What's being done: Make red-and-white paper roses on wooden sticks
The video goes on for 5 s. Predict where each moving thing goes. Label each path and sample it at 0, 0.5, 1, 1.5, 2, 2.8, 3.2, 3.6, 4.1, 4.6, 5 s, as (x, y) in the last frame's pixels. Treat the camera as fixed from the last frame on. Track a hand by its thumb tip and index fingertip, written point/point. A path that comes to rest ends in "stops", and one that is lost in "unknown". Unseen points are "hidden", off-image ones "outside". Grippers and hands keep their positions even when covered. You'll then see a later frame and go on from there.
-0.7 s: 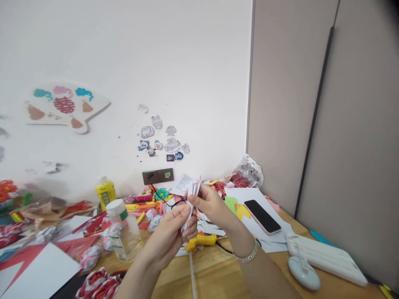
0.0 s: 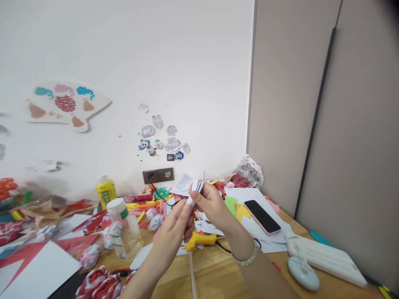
red-and-white folded paper bundle: (192, 201) (185, 195) (182, 195) (186, 192) (184, 195) (182, 197) (183, 196) (184, 195) (187, 195) (184, 195) (200, 219)
left hand: (191, 203)/(193, 218) (187, 200)/(187, 210) (182, 203)/(184, 210) (185, 205)/(183, 190) (186, 203)/(187, 195) (183, 203)/(185, 201) (186, 203)/(186, 204) (186, 202)/(185, 204) (188, 204)/(188, 204) (188, 200)/(186, 207) (197, 219)/(199, 228)
right hand: (191, 191)/(191, 196) (195, 191)/(183, 196) (182, 199)/(183, 199) (186, 193)/(185, 193) (185, 195)/(183, 195) (183, 201)/(182, 203) (183, 201)/(185, 202) (183, 200)/(182, 199) (187, 193)/(192, 204) (187, 201)/(187, 200) (201, 209)/(203, 208)

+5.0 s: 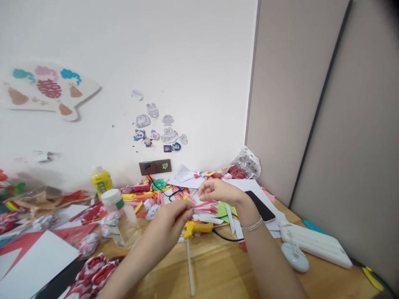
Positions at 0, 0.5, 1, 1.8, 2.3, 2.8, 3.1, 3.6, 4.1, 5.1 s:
red-and-white folded paper bundle: (196, 209) (177, 201) (176, 192) (174, 204) (173, 193) (186, 219) (179, 209) (165, 191) (180, 213) (189, 195)
left hand: (193, 210)/(195, 218) (174, 206)/(181, 211) (174, 196)/(175, 205) (172, 209)/(176, 219) (168, 198)/(171, 203) (180, 222)/(180, 236) (178, 216)/(184, 226) (162, 193)/(162, 203) (178, 217)/(172, 232) (186, 205)/(193, 198)
right hand: (198, 199)/(200, 198) (178, 201)/(170, 201) (179, 203)/(182, 206) (177, 207)/(169, 205) (178, 202)/(181, 204) (182, 201)/(185, 199) (180, 207)/(172, 203) (180, 205)/(171, 210) (187, 208)/(185, 210) (191, 199)/(186, 200)

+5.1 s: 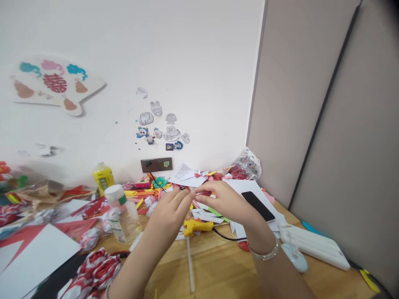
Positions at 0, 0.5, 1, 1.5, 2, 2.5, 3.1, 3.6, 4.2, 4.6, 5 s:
red-and-white folded paper bundle: (193, 193) (190, 194) (182, 197) (183, 198) (190, 195) (188, 199) (183, 199) (182, 200) (186, 197) (184, 197) (182, 196)
left hand: (190, 202)/(196, 196) (187, 201)/(192, 199) (187, 198)/(180, 196) (187, 199)/(182, 201) (182, 201)/(192, 196) (185, 200)/(185, 205) (185, 197)/(175, 213) (182, 197)/(175, 209) (178, 202)/(189, 195) (180, 199)/(181, 202) (181, 196)/(175, 210)
right hand: (195, 196)/(189, 197) (187, 201)/(192, 199) (182, 208)/(186, 201) (182, 210)/(186, 201) (189, 204)/(189, 198) (185, 206)/(190, 197) (181, 206)/(187, 197) (176, 206)/(186, 198) (181, 204)/(189, 193) (180, 199)/(189, 198) (186, 198)/(186, 193)

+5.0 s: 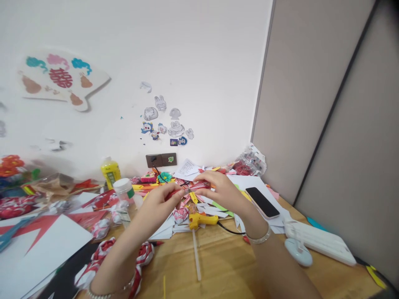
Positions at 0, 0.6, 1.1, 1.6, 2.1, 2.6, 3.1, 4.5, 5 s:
red-and-white folded paper bundle: (188, 190) (194, 188) (194, 180) (188, 180) (193, 187) (193, 190) (191, 190) (192, 192) (192, 193)
left hand: (188, 190)/(182, 203) (197, 202)/(194, 203) (199, 192)/(196, 192) (195, 188)/(189, 191) (194, 195)/(195, 201) (185, 200)/(191, 168) (185, 193)/(186, 175) (187, 193)/(191, 191) (189, 197)/(191, 191)
right hand: (192, 192)/(192, 187) (201, 186)/(199, 174) (201, 175)/(198, 161) (186, 195)/(196, 180) (195, 190)/(197, 188) (195, 192)/(197, 192) (194, 191)/(195, 191) (193, 193)/(197, 195) (196, 194)/(194, 193)

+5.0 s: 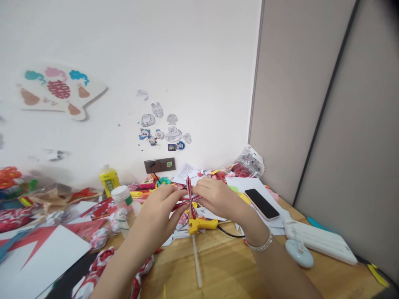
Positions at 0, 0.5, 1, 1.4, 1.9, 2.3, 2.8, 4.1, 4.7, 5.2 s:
red-and-white folded paper bundle: (190, 199) (190, 197) (190, 196) (189, 196) (187, 191) (188, 192) (186, 190) (186, 195) (185, 190) (180, 189)
left hand: (187, 202)/(188, 196) (186, 200)/(183, 200) (181, 198)/(185, 200) (181, 198)/(188, 196) (184, 195)/(185, 191) (182, 196)/(181, 197) (184, 195)/(178, 180) (185, 194)/(174, 194) (185, 195)/(185, 193) (178, 193)/(180, 189)
right hand: (193, 199)/(192, 198) (193, 198)/(195, 199) (195, 196)/(196, 201) (191, 197)/(193, 200) (192, 194)/(189, 192) (194, 193)/(191, 194) (196, 187)/(189, 187) (186, 206)/(187, 192) (189, 190)/(190, 187) (184, 197)/(181, 184)

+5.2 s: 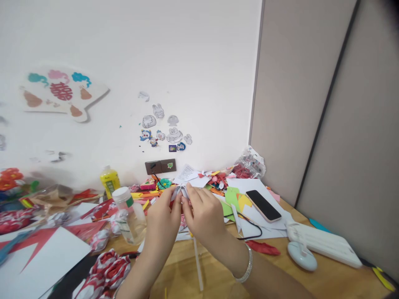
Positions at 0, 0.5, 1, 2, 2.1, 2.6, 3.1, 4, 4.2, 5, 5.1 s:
red-and-white folded paper bundle: (181, 190) (187, 191) (192, 187) (192, 192) (190, 192) (191, 190) (190, 190) (188, 191) (191, 191) (191, 197) (191, 196)
left hand: (180, 194)/(181, 190) (187, 195)/(190, 184) (184, 191)/(185, 181) (189, 201)/(193, 192) (188, 198)/(192, 191) (185, 197)/(190, 191) (184, 195)/(189, 191) (186, 197)/(187, 192) (191, 200)/(187, 189) (193, 199)/(193, 201) (190, 196)/(188, 199)
right hand: (185, 198)/(182, 185) (193, 192)/(188, 184) (207, 175)/(204, 164) (193, 192)/(188, 171) (194, 193)/(190, 169) (196, 191)/(195, 187) (194, 190)/(192, 194) (194, 197)/(192, 186) (202, 190)/(197, 177) (193, 193)/(194, 191) (195, 192)/(195, 192)

